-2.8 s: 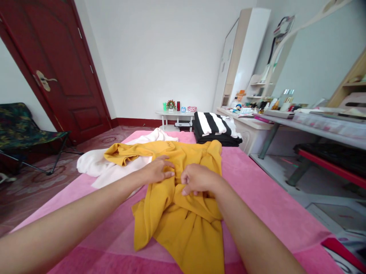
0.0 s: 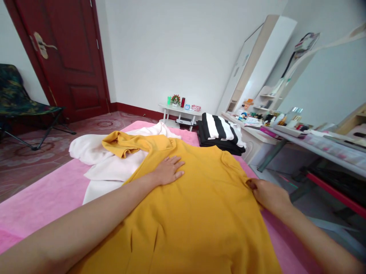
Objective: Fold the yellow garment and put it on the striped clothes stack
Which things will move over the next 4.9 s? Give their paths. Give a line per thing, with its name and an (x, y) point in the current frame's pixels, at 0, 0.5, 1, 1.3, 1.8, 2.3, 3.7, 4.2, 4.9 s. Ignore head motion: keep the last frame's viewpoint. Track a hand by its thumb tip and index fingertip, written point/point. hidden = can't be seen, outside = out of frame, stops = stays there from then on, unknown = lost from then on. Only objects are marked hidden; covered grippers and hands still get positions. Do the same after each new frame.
yellow long-sleeved garment: (192, 202) (188, 196) (183, 192) (180, 189) (182, 188) (187, 194) hidden hidden (200, 216)
left hand: (183, 172)/(184, 163) (186, 171)/(185, 161) (169, 141)/(166, 136) (161, 137)/(158, 136) (164, 137)/(164, 137) (190, 155)/(189, 150) unknown
right hand: (255, 185)/(250, 187) (200, 170)/(200, 161) (217, 156)/(221, 152) (215, 154)/(220, 152) (218, 151)/(220, 150) (214, 152)/(212, 152) unknown

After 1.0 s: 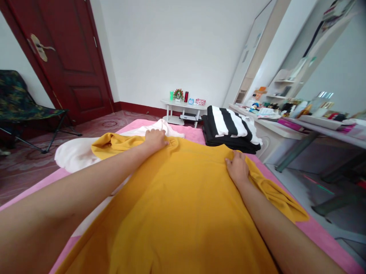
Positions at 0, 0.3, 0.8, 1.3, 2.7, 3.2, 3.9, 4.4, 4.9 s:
yellow long-sleeved garment: (188, 202) (184, 198) (186, 195) (192, 202) hidden hidden (210, 250) (207, 216) (209, 217)
left hand: (169, 142)/(165, 135) (160, 137)/(157, 136) (164, 137)/(164, 137) (194, 157)/(194, 150) unknown
right hand: (228, 157)/(232, 152) (225, 155)/(231, 151) (228, 151)/(231, 149) (223, 152)/(221, 151) unknown

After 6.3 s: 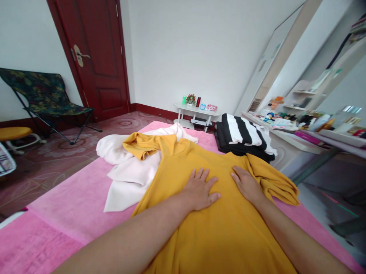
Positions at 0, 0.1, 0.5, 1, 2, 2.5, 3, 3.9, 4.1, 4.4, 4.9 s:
yellow long-sleeved garment: (212, 213) (211, 213) (208, 206) (210, 199) (202, 206) (199, 195) (203, 204) (204, 209) (203, 206) (210, 214) (224, 209)
left hand: (222, 196)/(218, 180) (219, 190)/(214, 174) (191, 153)/(191, 139) (194, 143)/(192, 137) (204, 197)/(201, 178) (134, 145)/(132, 135) (176, 111)/(173, 108) (141, 214)/(140, 210) (142, 213)/(138, 213) (165, 204)/(156, 207) outside
right hand: (234, 172)/(233, 166) (239, 172)/(239, 165) (238, 170)/(248, 159) (244, 160)/(247, 159) (213, 177)/(217, 170) (212, 178)/(213, 172) (201, 186)/(194, 184) (209, 163)/(216, 155) (204, 162)/(210, 154) (217, 152)/(222, 141) (234, 165)/(240, 159)

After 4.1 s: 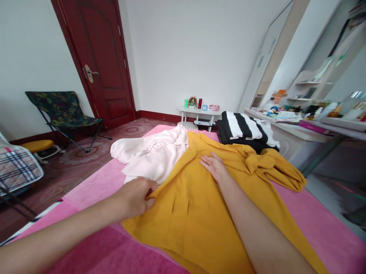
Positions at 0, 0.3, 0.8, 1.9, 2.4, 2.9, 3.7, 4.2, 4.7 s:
yellow long-sleeved garment: (206, 194) (211, 197) (225, 195) (231, 184) (226, 181) (224, 182) (233, 192) (230, 187) (232, 188)
left hand: (152, 200)/(149, 200) (170, 187)/(163, 190) (227, 261)/(227, 257) (217, 167)/(212, 158) stops
right hand: (206, 156)/(211, 149) (216, 146)/(221, 136) (234, 157)/(241, 151) (226, 143)/(225, 145) (218, 145)/(217, 146) (213, 145)/(211, 144) (248, 172)/(244, 167) (275, 171)/(271, 174) (234, 161)/(236, 162)

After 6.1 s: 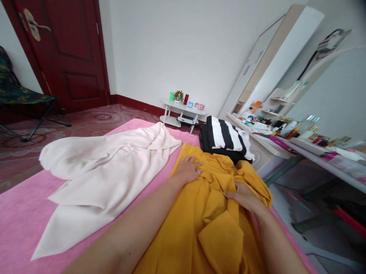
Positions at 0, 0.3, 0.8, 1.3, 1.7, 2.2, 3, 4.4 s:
yellow long-sleeved garment: (207, 209) (207, 218) (211, 216) (212, 205) (201, 211) (201, 220) (216, 209) (218, 214)
left hand: (202, 170)/(202, 163) (204, 172)/(202, 163) (205, 172)/(202, 163) (192, 149)/(194, 147) (196, 171)/(195, 151) (190, 167)/(195, 156) (198, 156)/(201, 148) (188, 184)/(185, 184)
right hand: (223, 192)/(221, 188) (246, 208)/(241, 202) (257, 190)/(249, 190) (168, 218)/(164, 218) (221, 273)/(197, 228) outside (189, 203)/(179, 199) (191, 205)/(185, 205)

